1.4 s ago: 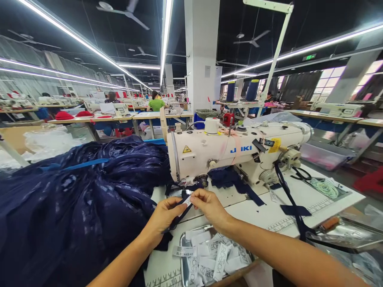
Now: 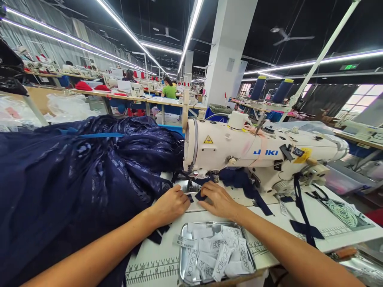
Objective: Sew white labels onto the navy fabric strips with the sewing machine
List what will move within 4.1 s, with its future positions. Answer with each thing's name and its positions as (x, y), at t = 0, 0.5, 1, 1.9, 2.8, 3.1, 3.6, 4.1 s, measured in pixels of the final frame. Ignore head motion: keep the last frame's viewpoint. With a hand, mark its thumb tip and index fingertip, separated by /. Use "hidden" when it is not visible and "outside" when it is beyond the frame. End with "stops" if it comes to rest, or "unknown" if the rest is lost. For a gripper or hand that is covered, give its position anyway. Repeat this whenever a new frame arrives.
navy fabric strip: (190, 198) (191, 197) (193, 196) (192, 197) (194, 191) (194, 190) (196, 188) (186, 187)
left hand: (188, 200)/(184, 205) (188, 200)/(186, 204) (191, 199)/(193, 198) (187, 201)/(185, 204) (188, 202)/(193, 203) (191, 199)/(194, 201) (195, 197)/(195, 196) (168, 183)/(175, 187)
right hand: (199, 201)/(200, 199) (200, 193)/(199, 198) (198, 193)/(199, 200) (200, 202)/(194, 204) (202, 191)/(192, 189) (202, 189)/(192, 188) (202, 188)/(193, 184) (199, 199)/(193, 191)

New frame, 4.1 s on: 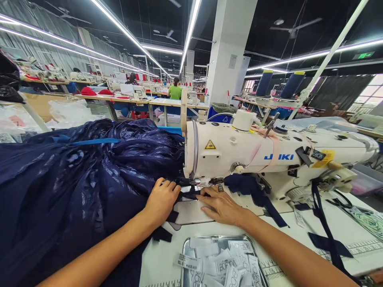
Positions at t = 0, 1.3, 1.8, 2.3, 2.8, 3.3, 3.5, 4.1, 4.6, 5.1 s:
navy fabric strip: (188, 195) (193, 196) (193, 193) (192, 193) (186, 187) (183, 184) (183, 184) (184, 183) (184, 181) (183, 180)
left hand: (169, 191)/(175, 195) (189, 202)/(191, 203) (182, 207)/(193, 200) (180, 207)/(192, 197) (185, 199)/(182, 196) (184, 194)/(186, 187) (184, 194)/(186, 187) (185, 194)/(187, 187) (187, 189)/(187, 187) (185, 192)/(184, 192)
right hand: (202, 208)/(195, 199) (202, 203)/(196, 204) (202, 204)/(195, 202) (200, 205)/(194, 198) (201, 196)/(199, 188) (212, 206)/(206, 206) (214, 205)/(209, 209) (204, 211)/(206, 214) (199, 214)/(202, 213) (210, 200)/(211, 202)

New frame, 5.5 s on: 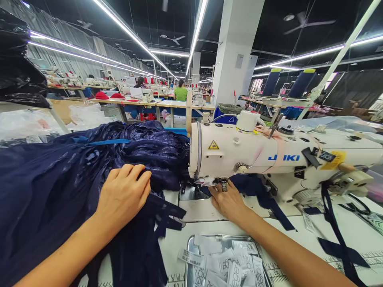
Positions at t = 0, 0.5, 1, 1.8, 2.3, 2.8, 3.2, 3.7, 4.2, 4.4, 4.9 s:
bundle of navy fabric strips: (102, 182) (102, 182) (67, 204) (60, 224) (72, 197) (98, 180) stops
small navy fabric scrap: (205, 191) (206, 190) (205, 191) (211, 187) stops
navy fabric strip: hidden hidden hidden hidden hidden hidden hidden (176, 262) (194, 197) (190, 198) (193, 206)
left hand: (148, 178)/(149, 177) (119, 197)/(135, 185) (143, 219)/(153, 206) unknown
right hand: (212, 196)/(209, 192) (215, 191)/(212, 190) (215, 192)/(211, 191) (166, 173)/(164, 172) (166, 197)/(167, 178) (211, 226)/(210, 235) (223, 247)/(218, 250) (223, 243)/(223, 250) (236, 205)/(234, 207) (233, 207)/(229, 206) (234, 212)/(231, 211)

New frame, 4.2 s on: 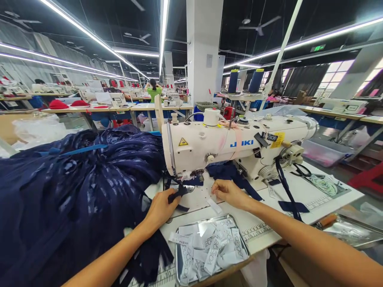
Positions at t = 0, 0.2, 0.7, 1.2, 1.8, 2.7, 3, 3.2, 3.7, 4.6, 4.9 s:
white printed label: (214, 205) (214, 204) (212, 202) (194, 199) (177, 199) (179, 202) (179, 201) stops
navy fabric strip: (177, 194) (173, 195) (175, 201) (172, 197) (172, 197) (173, 207) (178, 188) (184, 192) (182, 201) (183, 202) (180, 203)
left hand: (179, 196)/(179, 201) (178, 197)/(178, 203) (184, 200)/(182, 204) (178, 197)/(176, 203) (182, 200)/(180, 205) (178, 204)/(176, 210) (174, 194)/(177, 201) (181, 196)/(181, 203) (178, 205)/(177, 210) (180, 205)/(179, 208) (175, 209)/(173, 212)
right hand: (214, 192)/(214, 195) (213, 195)/(209, 195) (214, 199)/(212, 199) (200, 193)/(200, 193) (181, 194)/(182, 197) (186, 198)/(187, 197) (211, 173)/(210, 172) (212, 171)/(212, 174) (189, 195)/(189, 200) (187, 198)/(185, 203) (192, 207)/(188, 208)

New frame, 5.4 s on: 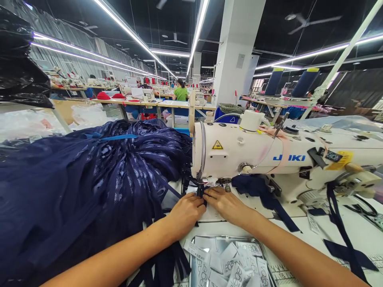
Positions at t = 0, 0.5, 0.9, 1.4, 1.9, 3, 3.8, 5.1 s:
navy fabric strip: (202, 195) (201, 192) (201, 190) (202, 189) (198, 193) (200, 191) (193, 181) (192, 182)
left hand: (200, 210)/(201, 215) (201, 207)/(204, 210) (203, 202)/(204, 206) (197, 201)/(202, 205) (187, 211)/(200, 200) (188, 209)/(200, 197) (191, 192)/(193, 186) (192, 187)/(193, 187)
right hand: (211, 203)/(203, 198) (214, 201)/(203, 194) (214, 198)/(202, 192) (211, 197)/(204, 194) (209, 204)/(200, 199) (205, 205)/(202, 197) (210, 205)/(212, 197) (211, 201)/(208, 203)

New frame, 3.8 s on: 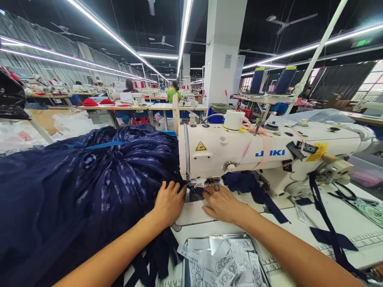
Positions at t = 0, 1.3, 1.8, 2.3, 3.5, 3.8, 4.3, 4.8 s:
white printed label: hidden hidden hidden hidden (216, 213) (195, 217) (189, 204) (189, 204)
navy fabric strip: hidden hidden (171, 228) (176, 219) (183, 201) (185, 203) (184, 200) (185, 209)
left hand: (183, 195)/(185, 188) (184, 190)/(185, 189) (161, 231)/(164, 237) (175, 212)/(183, 212) (192, 202)/(188, 209) (195, 205)/(190, 211) stops
right hand: (202, 206)/(204, 197) (204, 202)/(202, 204) (208, 197)/(210, 197) (223, 216)/(224, 222) (214, 216)/(214, 213) (201, 207)/(203, 209) (193, 199)/(195, 203) (191, 201)/(196, 204)

